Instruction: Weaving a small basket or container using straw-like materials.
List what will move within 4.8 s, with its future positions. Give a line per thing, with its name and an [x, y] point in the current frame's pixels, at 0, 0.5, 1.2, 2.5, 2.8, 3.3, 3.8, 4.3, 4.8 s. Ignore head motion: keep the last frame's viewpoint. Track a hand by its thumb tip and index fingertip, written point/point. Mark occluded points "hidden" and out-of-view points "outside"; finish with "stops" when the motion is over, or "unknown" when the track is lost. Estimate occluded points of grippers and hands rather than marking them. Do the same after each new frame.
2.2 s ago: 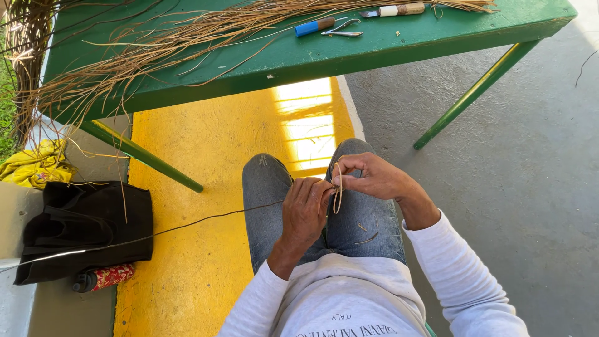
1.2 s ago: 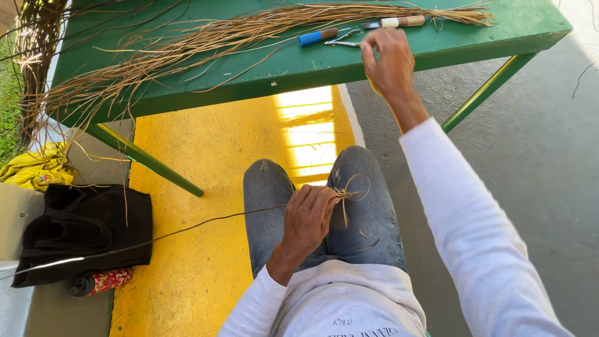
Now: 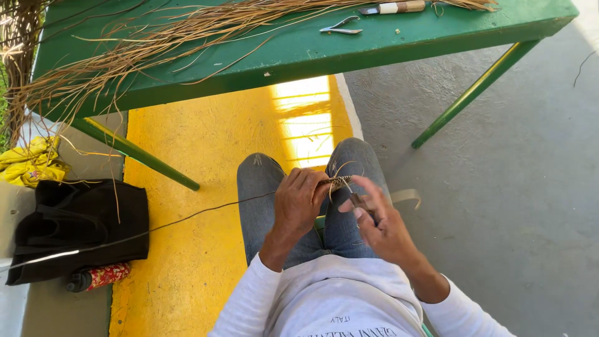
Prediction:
awl with blue and brown handle: [363, 208] [361, 217] [366, 219] [357, 213] stops
left hand: [330, 186]/[324, 179] [333, 191]/[328, 186] [338, 197]/[331, 191] [337, 193]/[331, 185] [340, 194]/[334, 189] [337, 193]/[329, 189] [334, 192]/[327, 188] [331, 191]/[325, 185] [330, 192]/[321, 185]
right hand: [358, 211]/[357, 182] [349, 218]/[346, 198] [353, 222]/[349, 203] [346, 219]/[346, 196] [348, 216]/[347, 196] [346, 214]/[344, 192] [343, 215]/[342, 190] [342, 214]/[338, 189] [345, 218]/[337, 192]

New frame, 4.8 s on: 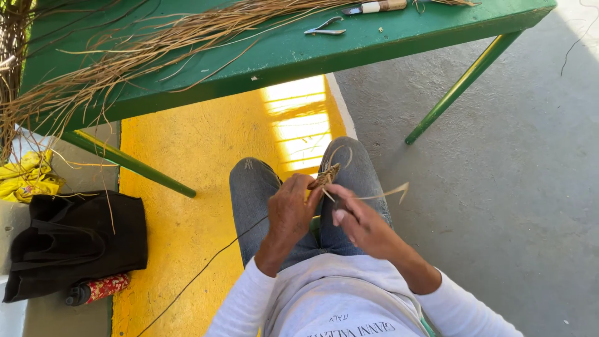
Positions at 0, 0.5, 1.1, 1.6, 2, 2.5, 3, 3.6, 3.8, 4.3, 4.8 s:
small woven straw basket with trailing strands: [323, 179] [317, 206] [320, 204] [325, 186] [328, 183] [319, 188] [329, 181] [321, 183] stops
awl with blue and brown handle: [346, 209] [355, 212] [357, 216] [357, 187] [360, 165] [354, 190] [396, 180] [477, 175] [512, 173] [359, 189] [531, 227]
left hand: [321, 189]/[311, 183] [309, 221]/[303, 209] [319, 219]/[313, 212] [324, 183]/[323, 178] [321, 182]/[326, 169] [316, 174]/[331, 156] [329, 174]/[337, 158] [315, 172]/[318, 164] [316, 175]/[319, 169] [315, 172]/[320, 167] [317, 171]/[318, 166]
right hand: [338, 214]/[329, 189] [332, 211]/[333, 204] [333, 215]/[335, 208] [338, 178]/[338, 175] [336, 163]/[336, 162] [332, 180]/[334, 171] [369, 165]/[374, 161] [514, 126]/[509, 133] [521, 121]/[513, 131] [339, 184]/[335, 180] [595, 214]/[560, 208]

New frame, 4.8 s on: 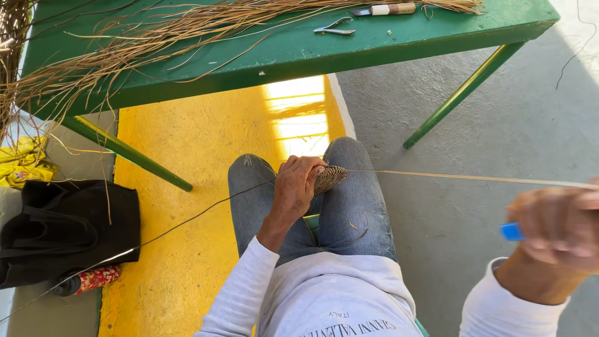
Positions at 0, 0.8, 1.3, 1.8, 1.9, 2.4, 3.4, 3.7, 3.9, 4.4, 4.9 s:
small woven straw basket with trailing strands: [326, 178] [326, 179] [327, 179] [333, 194] [335, 194] [329, 199] [331, 189] [334, 179] [331, 177] stops
awl with blue and brown handle: [531, 231] [392, 218] [545, 224] [373, 189] [373, 192] [371, 198] [362, 179] [369, 171] [367, 161] [395, 185] [369, 187]
left hand: [322, 168]/[323, 163] [323, 162]/[322, 158] [324, 163]/[323, 160] [331, 202]/[327, 193] [332, 205]/[327, 196] [334, 213]/[331, 200] [329, 192]/[326, 186] [330, 172]/[329, 167] [326, 168]/[331, 158] [326, 166]/[334, 157] [329, 163]/[333, 157]
right hand: [594, 221]/[560, 213] [373, 228]/[362, 225] outside/[597, 237] [350, 179]/[347, 174] [349, 183]/[346, 178] [348, 194]/[344, 188] [337, 182]/[335, 182] [341, 158]/[338, 165] [341, 158]/[338, 159] [392, 155]/[386, 156] [345, 175]/[346, 168]

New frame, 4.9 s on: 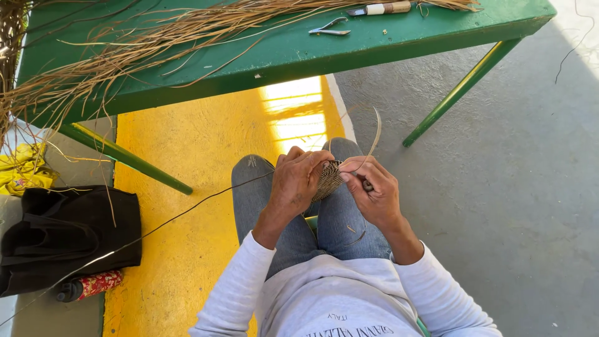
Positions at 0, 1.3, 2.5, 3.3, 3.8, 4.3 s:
awl with blue and brown handle: [368, 186] [382, 181] [560, 196] [375, 167] [375, 171] [368, 186]
left hand: [326, 163]/[331, 157] [328, 157]/[340, 146] [329, 160]/[334, 151] [332, 178]/[336, 170] [333, 179]/[335, 170] [329, 167]/[333, 161]
right hand: [343, 175]/[344, 167] [368, 158]/[366, 157] [574, 176]/[565, 181] [354, 154]/[356, 152] [351, 160]/[352, 157] [348, 174]/[350, 164]

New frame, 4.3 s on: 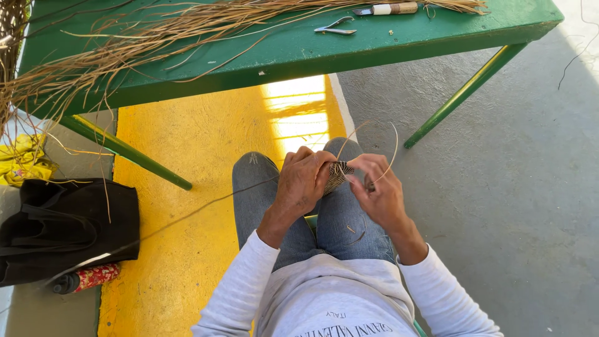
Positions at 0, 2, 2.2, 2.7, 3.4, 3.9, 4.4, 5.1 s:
awl with blue and brown handle: [370, 185] [548, 225] [429, 170] [372, 179] [373, 171] [365, 188] [357, 145] [376, 174]
left hand: [330, 165]/[334, 159] [327, 157]/[329, 147] [328, 164]/[329, 159] [333, 180]/[331, 168] [334, 184]/[331, 172] [330, 169]/[330, 162] [329, 171]/[340, 158] [324, 164]/[334, 149]
right hand: [349, 173]/[352, 163] [597, 184]/[593, 186] [431, 133]/[427, 125] [349, 158]/[349, 156] [349, 164]/[346, 165] [343, 175]/[345, 165] [339, 148]/[340, 146] [351, 162]/[352, 158]

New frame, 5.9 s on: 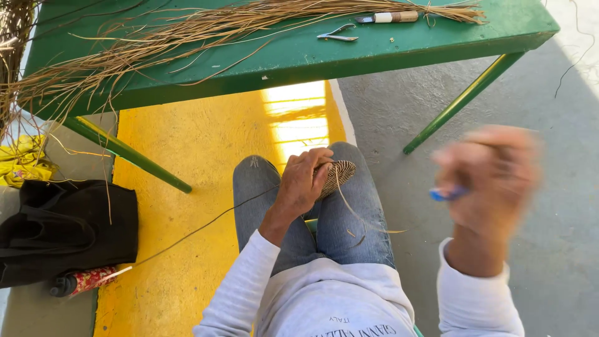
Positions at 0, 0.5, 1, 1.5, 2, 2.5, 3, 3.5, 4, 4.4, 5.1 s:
small woven straw basket with trailing strands: [333, 176] [340, 178] [339, 179] [339, 178] [339, 180] [341, 185] [334, 201] [332, 198] [341, 183] [342, 182] [341, 175]
awl with blue and brown handle: [456, 189] [372, 166] [371, 169] [369, 166] [367, 170] [371, 187] [377, 208] [375, 203] [375, 179] [372, 194] [373, 148]
left hand: [328, 166]/[328, 149] [333, 181]/[332, 171] [334, 182]/[333, 173] [333, 183]/[333, 174] [333, 181]/[333, 172] [336, 194]/[334, 185] [329, 205]/[329, 200] [328, 201]/[327, 196] [336, 173]/[336, 165] [342, 178]/[344, 171] [338, 164]/[351, 154]
right hand: [476, 152]/[467, 152] [350, 156]/[349, 153] [349, 161]/[349, 158] [349, 162]/[348, 157] [347, 164]/[343, 165] [350, 190]/[350, 181] [355, 214]/[347, 204] [354, 208]/[342, 201] [349, 179]/[354, 166] [352, 182]/[357, 174] [352, 147]/[354, 144]

